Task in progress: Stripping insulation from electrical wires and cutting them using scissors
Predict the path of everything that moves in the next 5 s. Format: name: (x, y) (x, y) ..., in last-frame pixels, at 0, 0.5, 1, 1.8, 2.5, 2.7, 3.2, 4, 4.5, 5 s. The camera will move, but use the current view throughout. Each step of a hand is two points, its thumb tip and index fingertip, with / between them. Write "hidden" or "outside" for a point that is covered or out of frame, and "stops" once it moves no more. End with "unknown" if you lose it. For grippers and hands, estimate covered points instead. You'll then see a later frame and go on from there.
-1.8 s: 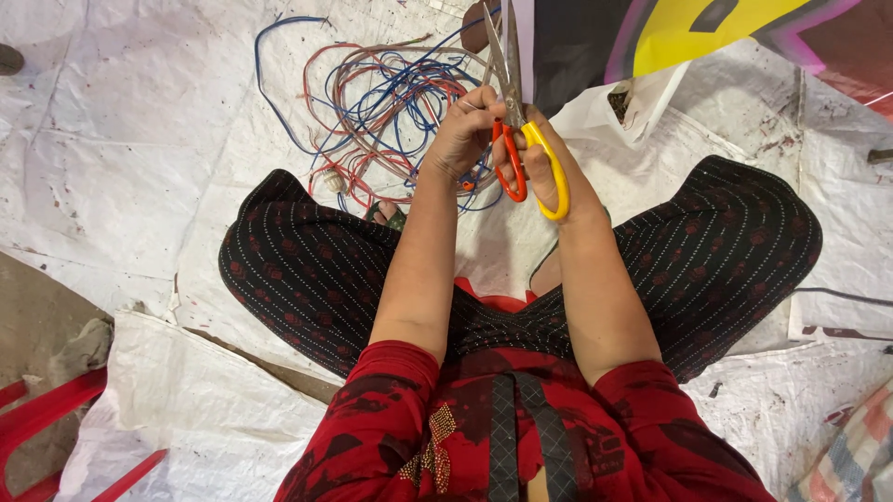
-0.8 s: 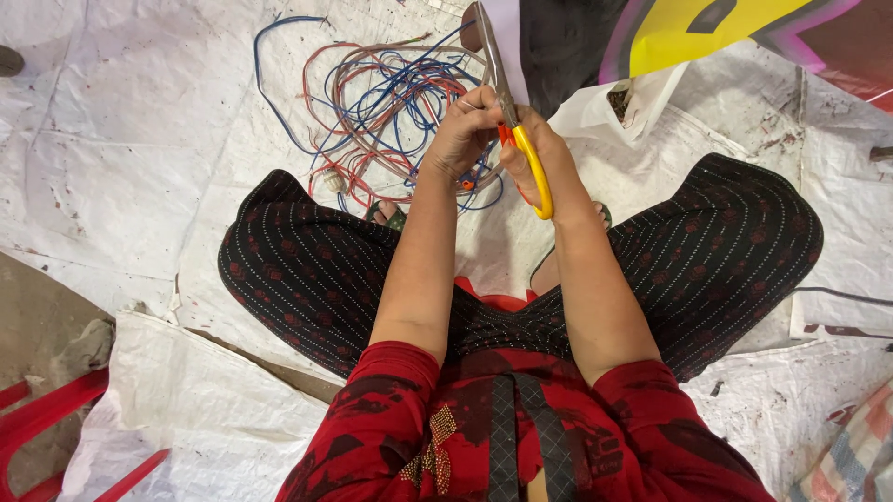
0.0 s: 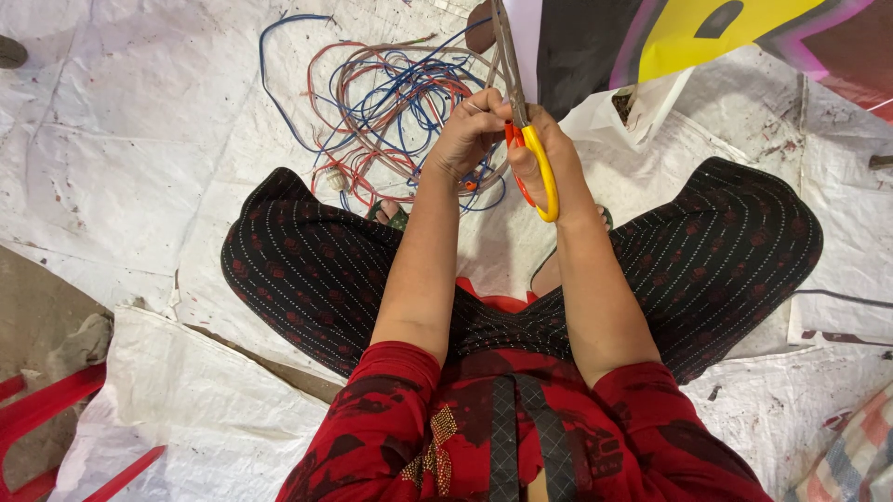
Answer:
scissors with red and yellow handles: (519, 114) (518, 114) (494, 134) (491, 141) (488, 143) (491, 145) (494, 165) (534, 180) (519, 168) (521, 179)
blue electrical wire: (396, 102) (396, 102) (396, 102) (396, 102) (396, 102) (396, 102) (396, 102) (396, 102) (396, 102) (420, 162)
grey electrical cable: (490, 77) (489, 77) (469, 83) (483, 96) (489, 98) (491, 99) (478, 119) stops
orange and blue screwdriver: (470, 183) (470, 183) (470, 183) (470, 183) (470, 183) (470, 183) (470, 183) (470, 183) (470, 183) (436, 125)
left hand: (503, 123)/(500, 114) (501, 123)/(501, 112) (488, 104)/(481, 90) (452, 66)/(451, 65) (449, 64)/(447, 51) (446, 67)/(440, 55) (424, 65)/(411, 47) (481, 196)/(469, 198) (468, 217)/(470, 220) (464, 216)/(461, 215)
right hand: (514, 152)/(502, 115) (502, 155)/(502, 110) (476, 172)/(477, 134) (478, 173)/(480, 129) (470, 180)/(482, 141) (469, 182)/(484, 141) (471, 202)/(501, 175) (517, 194)/(546, 181) (489, 181)/(502, 157) (500, 191)/(511, 181)

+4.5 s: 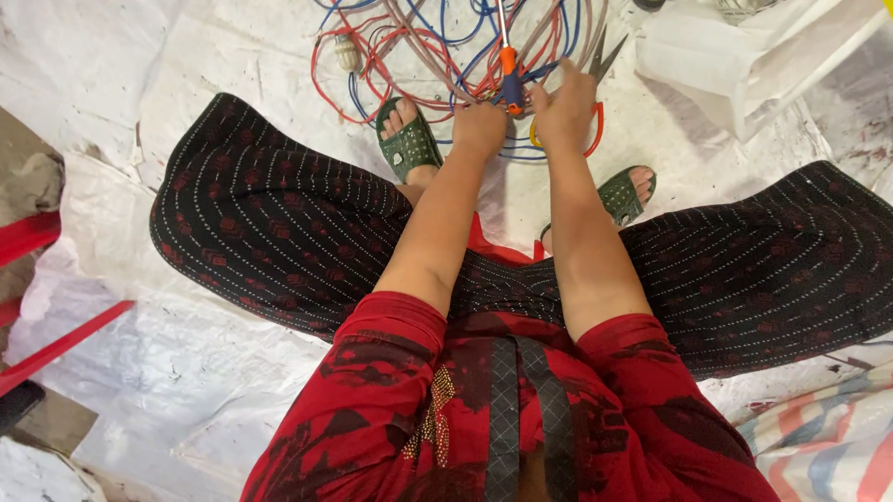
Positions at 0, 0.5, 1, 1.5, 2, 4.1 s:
blue electrical wire: (467, 56) (476, 90) (497, 86) (500, 50) (521, 30) (480, 78)
grey electrical cable: (537, 39) (537, 39) (518, 48) (530, 54) stops
orange and blue screwdriver: (508, 63) (532, 52) (571, 5) outside outside hidden
left hand: (493, 121)/(494, 124) (489, 118)/(485, 114) (500, 112)/(489, 103) outside outside (308, 78)/(309, 40)
right hand: (536, 87)/(564, 59) (544, 101)/(562, 91) (532, 104)/(553, 87) (536, 133)/(544, 126) (684, 67)/(748, 53) (630, 25)/(605, 61)

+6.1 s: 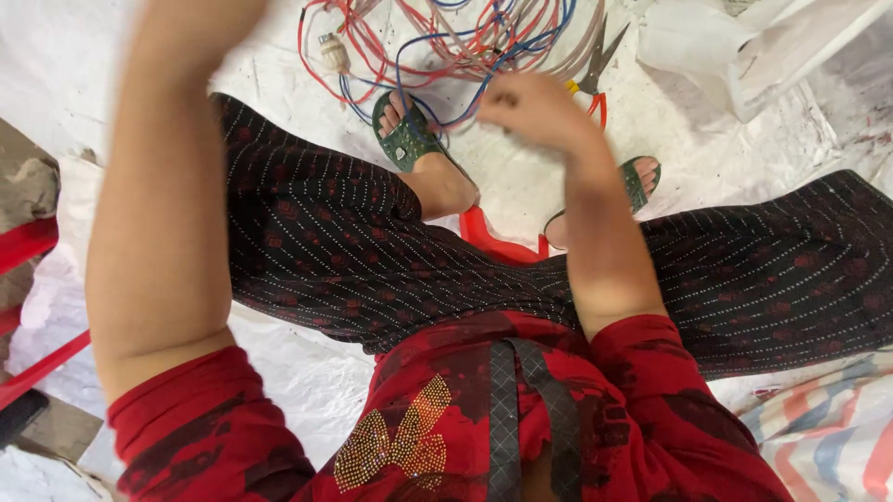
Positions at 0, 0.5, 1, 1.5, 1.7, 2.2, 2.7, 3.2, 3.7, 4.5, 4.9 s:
scissors with red and yellow handles: (589, 85) (589, 85) (589, 85) (598, 89) (594, 91) (638, 39) outside outside (763, 148) (731, 69) (674, 57)
blue electrical wire: (460, 77) (499, 37) (379, 77) (476, 36) (532, 26) (657, 24) (703, 79) (708, 54) (703, 24) outside (627, 3)
right hand: (486, 122)/(487, 116) (530, 61)/(535, 45) (432, 134)/(429, 122) (557, 128)/(618, 94) (562, 127)/(613, 99) (594, 62)/(629, 32) (789, 65)/outside (791, 61)/outside (707, 100)/(839, 53) (610, 160)/outside (585, 153)/outside

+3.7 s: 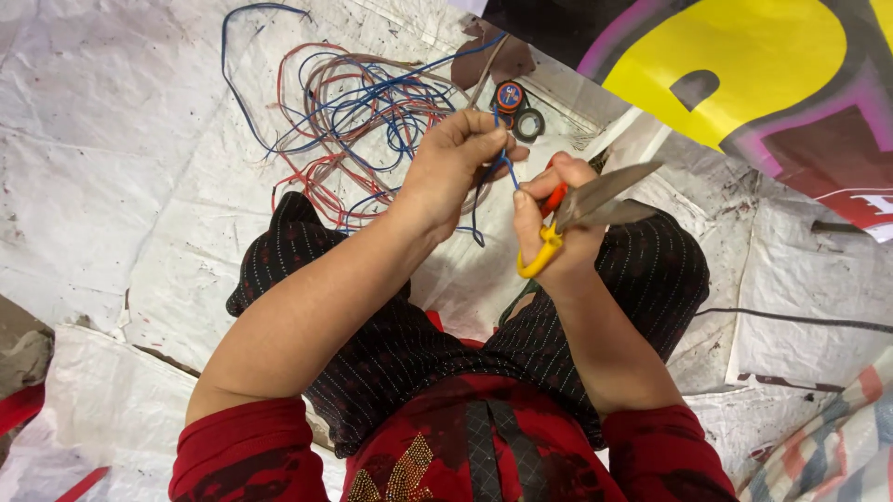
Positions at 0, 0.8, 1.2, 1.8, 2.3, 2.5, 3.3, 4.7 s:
scissors with red and yellow handles: (565, 215) (532, 176) (506, 173) (488, 172) stops
blue electrical wire: (502, 156) (451, 147) (453, 153) (444, 164) (437, 163) stops
left hand: (500, 131)/(501, 127) (455, 139)/(462, 127) (458, 156)/(466, 136) (447, 158)/(451, 149) (455, 164)/(448, 141) (452, 165)/(448, 149) (450, 172)/(452, 152) (458, 164)/(446, 161)
right hand: (519, 193)/(563, 160) (486, 240)/(550, 135) (472, 239)/(516, 141) (467, 234)/(497, 143) (454, 254)/(492, 143) (456, 250)/(501, 137) (454, 246)/(499, 145) (454, 250)/(497, 143)

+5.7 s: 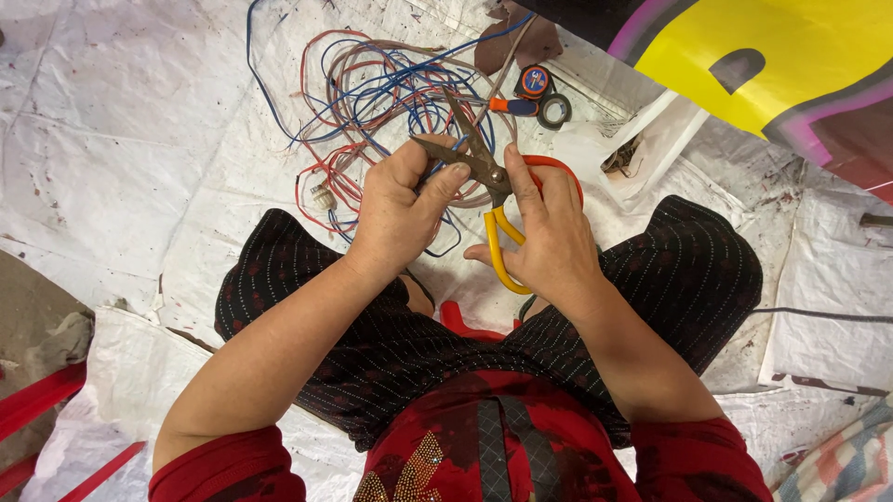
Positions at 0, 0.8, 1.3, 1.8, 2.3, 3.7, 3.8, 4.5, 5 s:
left hand: (460, 176)/(458, 155) (455, 167)/(455, 158) (462, 174)/(466, 166) (463, 176)/(469, 173) (446, 163)/(456, 178) (474, 174)/(460, 166) (473, 175)/(461, 166) (468, 181)/(460, 160) (469, 176)/(459, 169)
right hand: (465, 250)/(510, 147) (465, 245)/(512, 144) (466, 238)/(516, 144) (466, 226)/(510, 145) (461, 248)/(514, 142) (460, 248)/(505, 145) (460, 248)/(505, 145) (463, 239)/(499, 149) (470, 226)/(496, 150)

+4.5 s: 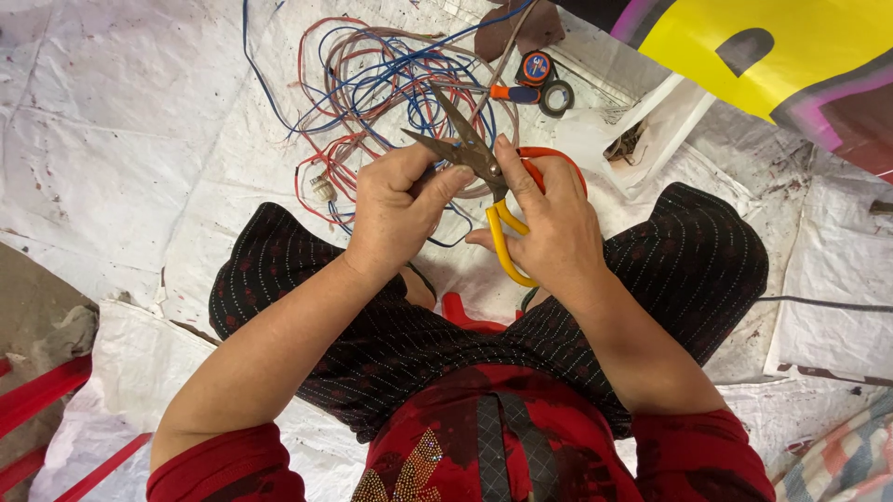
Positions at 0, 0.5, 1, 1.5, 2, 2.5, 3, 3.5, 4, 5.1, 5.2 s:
left hand: (466, 174)/(457, 153) (467, 170)/(456, 162) (435, 158)/(457, 150) (461, 168)/(457, 179) (458, 171)/(459, 160) (455, 167)/(456, 157) (449, 162)/(451, 154) (438, 167)/(455, 164) (443, 168)/(459, 153) (433, 147)/(452, 137) (431, 145)/(452, 132)
right hand: (462, 233)/(497, 141) (469, 220)/(494, 142) (459, 253)/(512, 130) (457, 235)/(505, 130) (457, 240)/(502, 134) (461, 223)/(497, 135) (467, 224)/(495, 138) (457, 234)/(504, 125) (464, 217)/(496, 133) (461, 233)/(495, 140) (462, 235)/(492, 143)

